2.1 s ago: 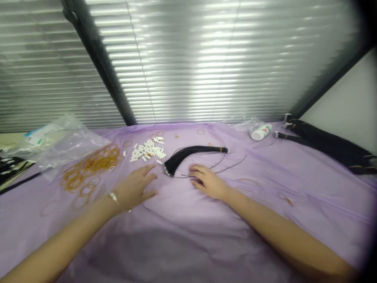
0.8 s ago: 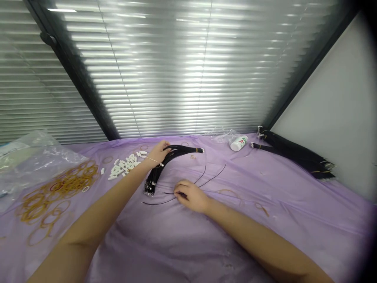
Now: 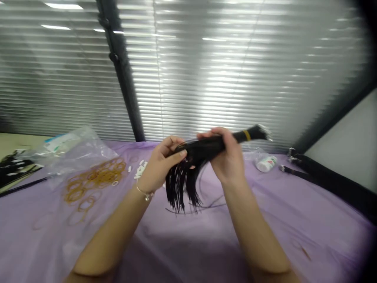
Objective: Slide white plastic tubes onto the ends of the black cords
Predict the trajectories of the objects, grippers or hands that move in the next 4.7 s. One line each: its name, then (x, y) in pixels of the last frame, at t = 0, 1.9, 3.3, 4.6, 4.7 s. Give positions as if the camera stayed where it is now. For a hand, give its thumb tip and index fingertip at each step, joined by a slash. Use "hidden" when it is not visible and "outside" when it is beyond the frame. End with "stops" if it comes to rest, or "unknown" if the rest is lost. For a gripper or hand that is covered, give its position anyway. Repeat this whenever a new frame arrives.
banded bundle of black cords: (206, 148) (207, 167) (205, 179) stops
single black cord: (214, 203) (214, 203) (214, 203) (200, 216) (199, 213)
single black cord: (207, 207) (207, 207) (207, 207) (220, 208) (220, 208)
left hand: (186, 153)/(182, 146) (186, 197)/(183, 192) (173, 202)/(175, 198) (175, 206)/(176, 200) (174, 205)/(175, 198)

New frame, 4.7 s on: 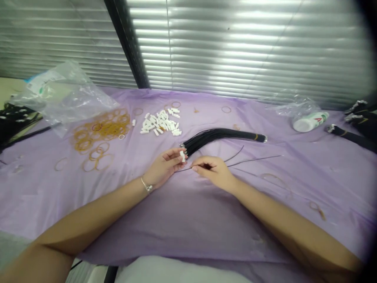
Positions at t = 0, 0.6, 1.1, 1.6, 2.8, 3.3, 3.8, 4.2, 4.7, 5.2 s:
white plastic connector: (183, 156) (182, 155) (182, 155) (185, 159) (185, 161) (185, 162) (185, 162) (186, 162) (187, 163) (182, 155)
single black cord: (210, 166) (222, 160) (221, 161) (218, 162) (218, 159) (215, 161) (213, 161) (216, 159) (213, 160) (218, 154)
single black cord: (236, 164) (240, 162) (240, 161) (234, 161) (228, 161) (227, 161) (225, 162) (228, 160) (225, 162) (226, 163)
left hand: (185, 158)/(186, 151) (183, 157)/(184, 150) (184, 157)/(184, 151) (188, 161)/(188, 155) (188, 165)/(186, 158) (188, 163)/(186, 158) (188, 165)/(187, 159) (189, 164)/(188, 159) (189, 166)/(188, 160) (185, 156)/(183, 151)
right hand: (194, 168)/(193, 169) (201, 155)/(205, 160) (201, 159)/(201, 161) (190, 165)/(187, 164) (193, 163)/(192, 165) (194, 164)/(192, 165) (191, 168)/(189, 168) (196, 161)/(196, 162) (191, 166)/(190, 168) unknown

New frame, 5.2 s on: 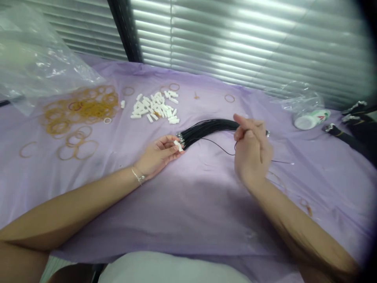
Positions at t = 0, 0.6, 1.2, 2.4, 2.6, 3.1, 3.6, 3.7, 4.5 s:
white plastic connector: (178, 146) (183, 151) (183, 153) (186, 163) (186, 166) (181, 151) stops
single black cord: (221, 148) (229, 161) (225, 160) (229, 163) (229, 172) hidden hidden hidden hidden
single black cord: (232, 160) (234, 162) (234, 164) (232, 170) (232, 170) hidden hidden hidden hidden
left hand: (182, 148)/(180, 142) (184, 153)/(186, 145) (187, 155)/(186, 148) (188, 164)/(191, 162) (187, 170)/(192, 166) (184, 152)/(185, 146) stops

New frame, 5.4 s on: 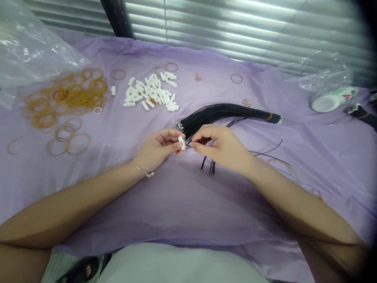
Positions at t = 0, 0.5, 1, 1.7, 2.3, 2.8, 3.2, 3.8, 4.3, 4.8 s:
white plastic connector: (181, 143) (182, 143) (181, 145) (181, 142) (182, 144) (182, 143) (181, 140) (183, 143) (184, 145) (186, 150)
small bunch of black cords: (213, 159) (212, 160) (211, 164) (210, 163) (212, 162) (213, 160) (214, 157) (224, 157) (222, 160) (222, 166)
left hand: (185, 145)/(185, 137) (186, 145)/(185, 138) (185, 146)/(183, 139) (185, 144)/(183, 137) (186, 146)/(185, 137) (186, 145)/(184, 138) (185, 142)/(183, 134) (186, 146)/(188, 137) (186, 148)/(189, 140) (189, 152)/(191, 144)
right hand: (195, 145)/(193, 147) (194, 146)/(192, 149) (188, 146)/(188, 149) (193, 146)/(190, 147) (194, 147)/(192, 143) (201, 148)/(198, 145) (214, 160)/(211, 165) (203, 145)/(200, 147) (198, 142)/(196, 144) (195, 144)/(193, 147)

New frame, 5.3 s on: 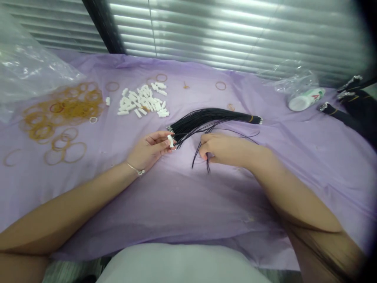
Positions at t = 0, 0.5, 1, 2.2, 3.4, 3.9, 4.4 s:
white plastic connector: (171, 141) (173, 145) (173, 146) (174, 142) (173, 146) stops
small bunch of black cords: (207, 157) (205, 158) (204, 159) (197, 156) (198, 148) stops
left hand: (173, 143)/(173, 135) (176, 147)/(177, 139) (176, 148)/(178, 140) (176, 146)/(173, 140) (179, 147)/(176, 143) stops
right hand: (212, 158)/(208, 162) (192, 144)/(189, 148) (191, 143)/(188, 146) (198, 159)/(198, 164) (188, 150)/(187, 155) stops

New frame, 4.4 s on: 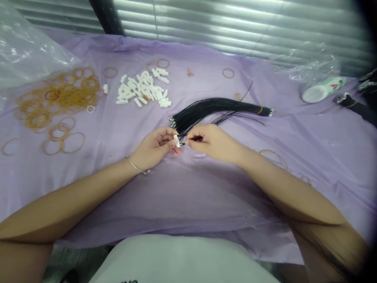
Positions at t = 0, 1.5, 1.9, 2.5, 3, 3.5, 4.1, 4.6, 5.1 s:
small bunch of black cords: (201, 139) (219, 120) (218, 121) (220, 119) (219, 119) (219, 119) (220, 117) (200, 134) (198, 130)
left hand: (183, 142)/(179, 137) (181, 138)/(177, 134) (180, 138)/(176, 134) (179, 136)/(175, 133) (177, 136)/(175, 132) (179, 138)/(176, 134) (178, 138)/(176, 134) (181, 141)/(178, 137) (179, 139)/(176, 135)
right hand: (191, 143)/(189, 148) (186, 141)/(184, 144) (182, 142)/(181, 147) (185, 137)/(183, 140) (185, 139)/(184, 141) (182, 141)/(181, 144) (183, 141)/(183, 146) (187, 115)/(187, 117) (186, 112)/(185, 114)

